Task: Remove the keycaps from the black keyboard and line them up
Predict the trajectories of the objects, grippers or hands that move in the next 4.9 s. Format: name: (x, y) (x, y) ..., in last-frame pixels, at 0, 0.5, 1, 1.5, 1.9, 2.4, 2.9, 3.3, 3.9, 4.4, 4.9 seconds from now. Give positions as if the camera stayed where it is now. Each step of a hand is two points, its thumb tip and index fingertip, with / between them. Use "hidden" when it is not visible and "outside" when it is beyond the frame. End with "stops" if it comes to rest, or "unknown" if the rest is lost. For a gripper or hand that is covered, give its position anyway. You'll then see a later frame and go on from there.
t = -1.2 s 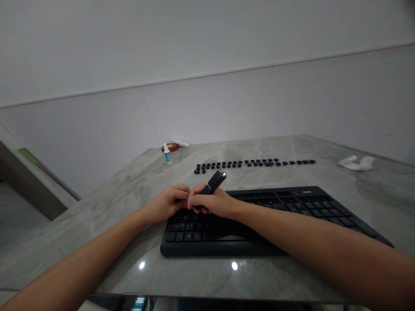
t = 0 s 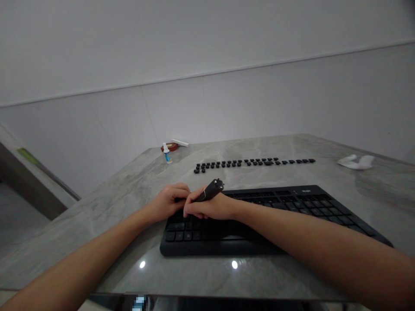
black rubber-banded prying tool bundle: (209, 192) (210, 184) (207, 185) (216, 176) (226, 175) (237, 142) (225, 167) (223, 173) stops
small black keycap: hidden hidden hidden hidden (193, 195) (207, 169) (210, 175) (208, 174) stops
left hand: (192, 202)/(193, 207) (192, 213)/(196, 214) (194, 212)/(198, 216) (197, 212)/(203, 213) (191, 196)/(196, 197) (205, 171)/(208, 167) (208, 176)/(210, 172) (207, 175)/(209, 173) (202, 174)/(211, 162) (199, 176)/(211, 163) (198, 174)/(207, 162)
right hand: (186, 212)/(186, 218) (188, 203)/(196, 210) (189, 203)/(195, 209) (196, 194)/(205, 199) (201, 186)/(210, 193) (217, 148)/(221, 158) (220, 168)/(222, 171) (219, 172)/(221, 177) stops

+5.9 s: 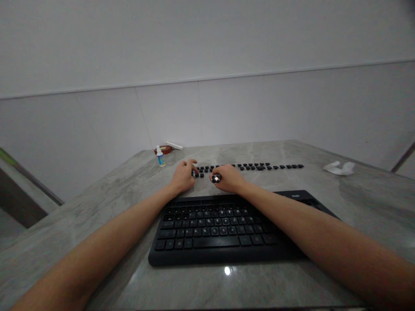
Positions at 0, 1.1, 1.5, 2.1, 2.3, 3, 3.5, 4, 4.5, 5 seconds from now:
black rubber-banded prying tool bundle: (217, 178) (217, 178) (217, 176) (222, 169) (225, 166) (234, 162) (224, 161) (211, 187) (213, 187) (209, 195)
left hand: (189, 178)/(200, 166) (190, 180)/(203, 169) (190, 179)/(202, 168) (188, 178)/(198, 164) (187, 177)/(196, 163) (185, 174)/(190, 163) (204, 191)/(200, 196) (188, 204)/(185, 207) (187, 215)/(186, 212) (181, 215)/(184, 213)
right hand: (212, 178)/(214, 181) (212, 177)/(215, 181) (212, 175)/(214, 179) (214, 169)/(216, 177) (216, 167)/(217, 175) (216, 161)/(215, 173) (203, 173)/(204, 178) (191, 201)/(190, 200) (193, 206)/(193, 209) (187, 212)/(184, 210)

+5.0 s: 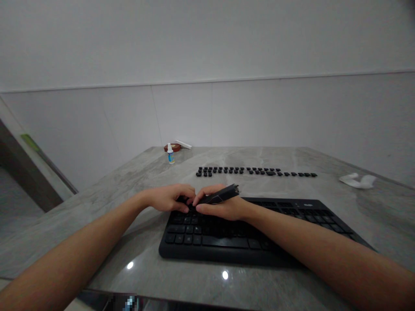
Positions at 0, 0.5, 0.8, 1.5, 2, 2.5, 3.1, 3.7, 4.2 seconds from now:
black rubber-banded prying tool bundle: (220, 195) (219, 200) (225, 193) (228, 204) (226, 198) (226, 206) (223, 193) (223, 202) (228, 210)
left hand: (190, 211)/(193, 210) (186, 208)/(190, 211) (189, 210)/(195, 211) (198, 214)/(198, 216) (198, 215)/(197, 217) (198, 214)/(197, 215) (200, 210)/(197, 213) stops
right hand: (198, 209)/(194, 207) (197, 214)/(194, 212) (202, 206)/(203, 211) (206, 216)/(207, 219) (204, 214)/(205, 218) (201, 216)/(205, 221) (199, 208)/(208, 215) (201, 213)/(207, 218) (207, 221)/(207, 224)

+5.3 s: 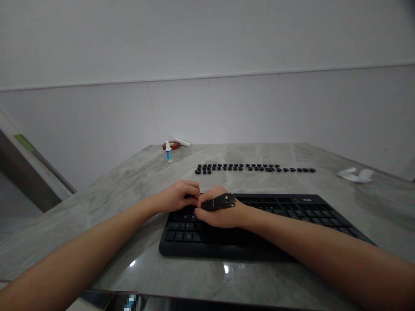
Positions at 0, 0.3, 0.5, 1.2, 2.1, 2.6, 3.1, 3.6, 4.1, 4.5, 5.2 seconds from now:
black rubber-banded prying tool bundle: (219, 202) (217, 200) (219, 193) (220, 185) (222, 187) (220, 186) (220, 185) (220, 185) (220, 185) (220, 186) (228, 179)
left hand: (200, 202)/(196, 206) (201, 202)/(198, 206) (201, 203)/(198, 206) (198, 204)/(199, 205) (201, 214)/(201, 215) (202, 213)/(200, 217) (203, 214)/(202, 217) (203, 214)/(204, 218) (203, 214)/(205, 217) (204, 214)/(208, 218) (205, 211)/(211, 214)
right hand: (198, 212)/(203, 217) (196, 220)/(200, 226) (195, 217)/(211, 225) (196, 207)/(206, 212) (198, 204)/(205, 211) (198, 205)/(207, 211) (200, 206)/(204, 213) (201, 205)/(204, 212) (200, 205)/(203, 212) (201, 205)/(203, 212) (205, 197)/(210, 205)

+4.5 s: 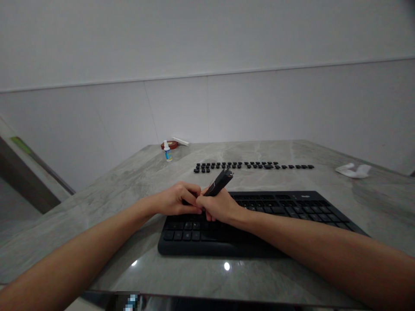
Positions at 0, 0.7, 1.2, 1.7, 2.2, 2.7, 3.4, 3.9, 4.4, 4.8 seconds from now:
black rubber-banded prying tool bundle: (218, 184) (226, 177) (247, 180) (232, 173) (232, 177) (233, 158) (225, 167) (220, 177) (222, 165) (224, 166)
small black keycap: hidden hidden (203, 195) (202, 179) (200, 178) (222, 175) (223, 182) (223, 183) (223, 182) (218, 179)
left hand: (202, 212)/(206, 217) (204, 210)/(210, 212) (203, 200)/(210, 179) (201, 183)/(201, 173) (200, 183)/(200, 174) (204, 193)/(208, 183) (205, 195)/(208, 194) (205, 194)/(208, 194) (214, 181)/(216, 179) (219, 184)/(219, 183)
right hand: (199, 204)/(201, 211) (204, 195)/(208, 204) (213, 172)/(216, 185) (207, 176)/(208, 182) (203, 177)/(204, 183) (223, 171)/(226, 175) (224, 176)/(227, 179) (225, 180)/(225, 181) (224, 171)/(223, 173) (226, 168)/(225, 171)

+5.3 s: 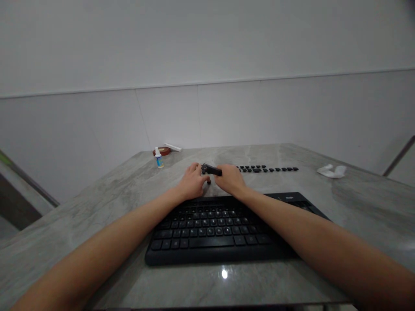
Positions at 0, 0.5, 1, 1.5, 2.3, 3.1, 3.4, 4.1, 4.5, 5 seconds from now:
left hand: (201, 185)/(209, 181) (195, 180)/(203, 171) (195, 184)/(204, 177) (196, 184)/(205, 176) (196, 184)/(204, 175) (194, 182)/(200, 172) (194, 181)/(199, 172) (196, 182)/(201, 179) (196, 182)/(201, 179) (196, 181)/(203, 174)

